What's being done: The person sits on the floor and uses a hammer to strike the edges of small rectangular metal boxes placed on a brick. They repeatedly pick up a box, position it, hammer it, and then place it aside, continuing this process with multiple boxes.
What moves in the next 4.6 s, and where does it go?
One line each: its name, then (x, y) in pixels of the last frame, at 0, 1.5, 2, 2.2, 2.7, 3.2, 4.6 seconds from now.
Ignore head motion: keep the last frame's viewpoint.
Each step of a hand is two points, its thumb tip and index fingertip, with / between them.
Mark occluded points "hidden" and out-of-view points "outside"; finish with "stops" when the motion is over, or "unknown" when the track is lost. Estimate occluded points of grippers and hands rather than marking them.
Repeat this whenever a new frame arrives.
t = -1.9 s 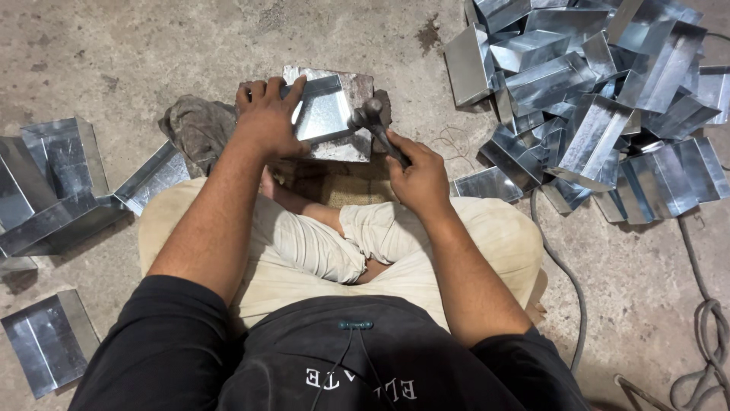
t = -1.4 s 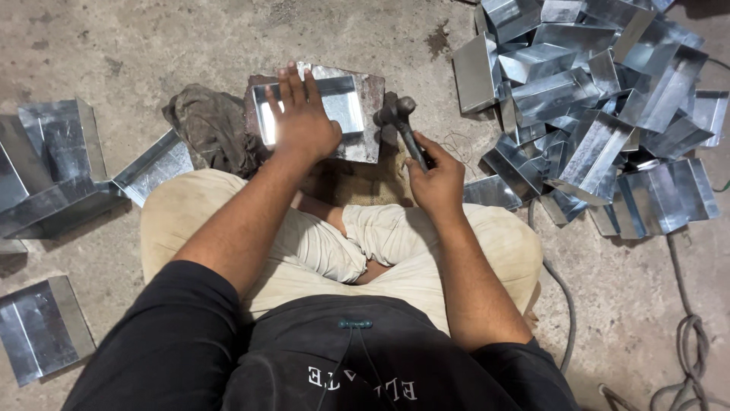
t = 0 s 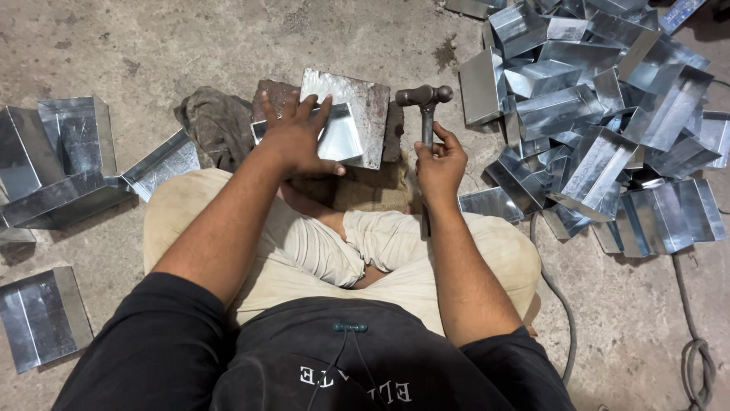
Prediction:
ball-peen hammer: (427, 120) (377, 147) (419, 163) (419, 163) (419, 163) (398, 165) (402, 178)
rectangular sheet-metal box: (308, 137) (312, 136) (354, 196) (494, 156) (693, 173) hidden (660, 183)
rectangular sheet-metal box: (161, 166) (161, 166) (161, 166) (161, 166) (161, 166) (161, 166) (217, 99)
left hand: (342, 172)/(327, 96) (317, 164)/(314, 90) (361, 215)/(394, 124) (362, 153)/(367, 90) (331, 120)/(330, 83) (154, 113)/(143, 103) (168, 100)/(170, 98)
right hand: (417, 144)/(431, 124) (373, 170)/(381, 145) (420, 229)/(408, 184) (553, 206)/(577, 158) (472, 148)/(512, 116) (379, 183)/(393, 151) (380, 180)/(390, 158)

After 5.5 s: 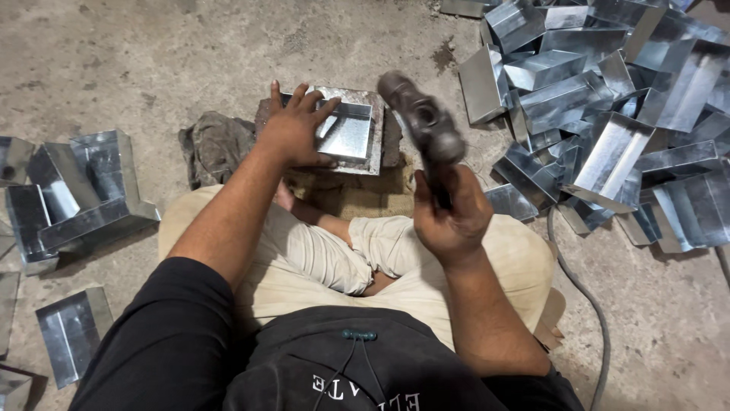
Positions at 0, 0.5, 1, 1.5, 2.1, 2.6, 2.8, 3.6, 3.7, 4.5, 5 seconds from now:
ball-peen hammer: (431, 143) (400, 128) (397, 158) (442, 137) (307, 102) (319, 103) (379, 103) (389, 138) (387, 139) (380, 141) (361, 153)
rectangular sheet-metal box: (325, 128) (323, 124) (327, 142) (346, 120) (357, 131) (368, 125) (359, 124) (309, 128) (308, 127) (298, 139) (296, 137)
left hand: (328, 167)/(336, 98) (329, 161)/(330, 94) (335, 164)/(323, 108) (318, 117)/(313, 91) (339, 131)/(330, 101) (345, 131)/(335, 97) (341, 124)/(329, 87) (321, 131)/(336, 118) (319, 129)/(333, 117) (322, 129)/(307, 100) (320, 129)/(307, 99)
right hand: (419, 178)/(436, 157) (403, 172)/(409, 140) (406, 185)/(407, 154) (442, 173)/(455, 135) (352, 129)/(340, 82) (360, 132)/(353, 89) (392, 143)/(406, 99) (399, 161)/(406, 129) (396, 166)/(401, 132) (392, 175)/(398, 143) (376, 180)/(377, 151)

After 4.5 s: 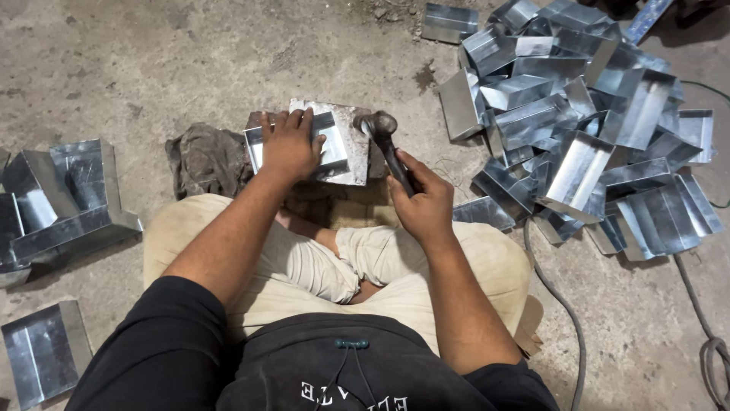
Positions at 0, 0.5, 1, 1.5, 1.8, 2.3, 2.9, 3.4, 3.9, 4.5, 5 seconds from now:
ball-peen hammer: (387, 146) (368, 158) (391, 161) (396, 163) (404, 165) (501, 123) (417, 135) (434, 145) (418, 153) (386, 56) (343, 89)
rectangular sheet-metal box: (297, 146) (295, 144) (302, 141) (303, 151) (306, 139) (308, 141) (324, 126) (322, 133) (344, 135) (358, 143) (353, 142)
left hand: (321, 137)/(307, 109) (319, 137)/(307, 108) (317, 166)/(321, 118) (289, 132)/(298, 119) (314, 140)/(319, 128) (322, 133)/(327, 128) (310, 125)/(317, 117) (305, 135)/(308, 128) (322, 141)/(316, 129) (334, 145)/(329, 118) (331, 143)/(328, 119)
right hand: (391, 180)/(398, 150) (374, 185)/(377, 158) (388, 181)/(398, 158) (391, 178)/(401, 157) (396, 183)/(410, 160) (470, 168)/(503, 144) (416, 170)/(436, 143) (426, 179)/(446, 151) (412, 188)/(432, 153) (378, 105)/(383, 89) (354, 128)/(356, 94)

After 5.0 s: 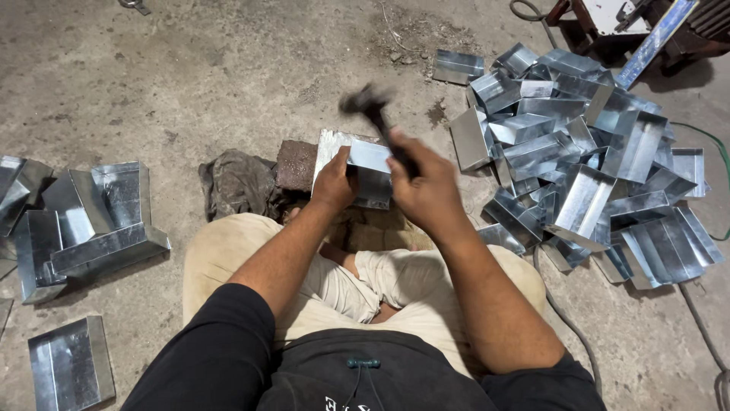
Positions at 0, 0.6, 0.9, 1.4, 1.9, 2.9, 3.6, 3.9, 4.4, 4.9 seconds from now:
ball-peen hammer: (382, 126) (429, 160) (408, 162) (402, 173) (409, 163) (415, 180) (399, 202) (404, 195) (408, 200) (582, 137)
rectangular sheet-metal box: (374, 171) (320, 155) (324, 161) (320, 167) (327, 176) (322, 172) (329, 174) (316, 183) (309, 189) (340, 183)
left hand: (354, 172)/(352, 150) (332, 153)/(340, 149) (334, 157)/(343, 149) (332, 162)/(341, 155) (348, 170)/(327, 139) (341, 165)/(323, 133) (332, 208)/(325, 149) (330, 183)/(316, 152) (325, 174)/(309, 179) (349, 172)/(334, 179)
right hand: (389, 160)/(394, 131) (427, 179)/(437, 153) (406, 183)/(413, 165) (402, 189)/(408, 166) (407, 183)/(417, 163) (412, 202)/(419, 189) (398, 210)/(405, 192) (402, 210)/(407, 190) (405, 211)/(413, 187) (534, 178)/(556, 160)

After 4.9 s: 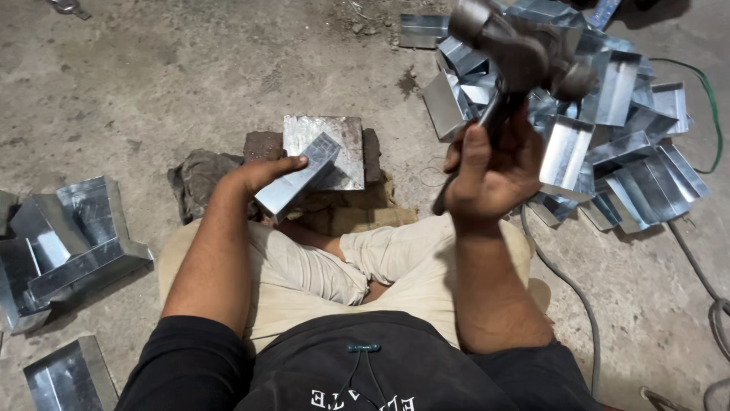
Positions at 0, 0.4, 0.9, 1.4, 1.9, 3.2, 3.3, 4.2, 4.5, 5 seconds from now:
ball-peen hammer: (505, 91) (397, 135) (388, 159) (474, 103) (383, 136) (362, 181) (364, 179) (362, 123) (339, 137) (391, 134)
rectangular sheet-metal box: (299, 176) (300, 178) (303, 176) (314, 130) (312, 130) (286, 165) stops
left hand: (304, 163)/(295, 173) (306, 167)/(283, 159) (309, 177)/(286, 131) (323, 174)/(286, 112) (322, 175)/(280, 110) (312, 154)/(276, 127) (312, 165)/(280, 131) (310, 176)/(286, 132) (312, 175)/(285, 132) (312, 170)/(282, 130)
right hand: (467, 141)/(485, 120) (395, 162)/(402, 142) (389, 179)/(395, 155) (453, 153)/(481, 119) (380, 165)/(386, 141) (364, 192)/(365, 171) (365, 192)/(366, 171) (362, 150)/(366, 144) (342, 156)/(346, 147) (385, 148)/(392, 135)

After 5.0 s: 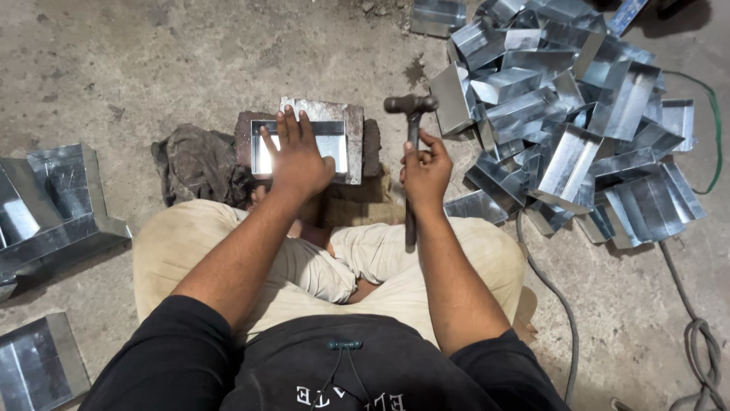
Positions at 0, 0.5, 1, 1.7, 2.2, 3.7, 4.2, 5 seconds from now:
ball-peen hammer: (413, 130) (378, 136) (358, 151) (415, 139) (399, 139) (356, 163) (385, 184) (385, 184)
rectangular sheet-metal box: (299, 148) (300, 147) (296, 149) (303, 159) (297, 158) (272, 111) (321, 197) (519, 147)
left hand: (325, 159)/(297, 113) (327, 166)/(308, 117) (321, 174)/(310, 122) (289, 170)/(301, 123) (336, 176)/(317, 117) (284, 151)/(236, 84) (298, 211)/(324, 173) (330, 186)/(335, 149)
right hand: (405, 144)/(414, 132) (378, 155)/(385, 136) (364, 166)/(369, 149) (409, 150)/(418, 140) (395, 156)/(403, 143) (349, 193)/(346, 165) (364, 209)/(367, 155) (520, 184)/(542, 139)

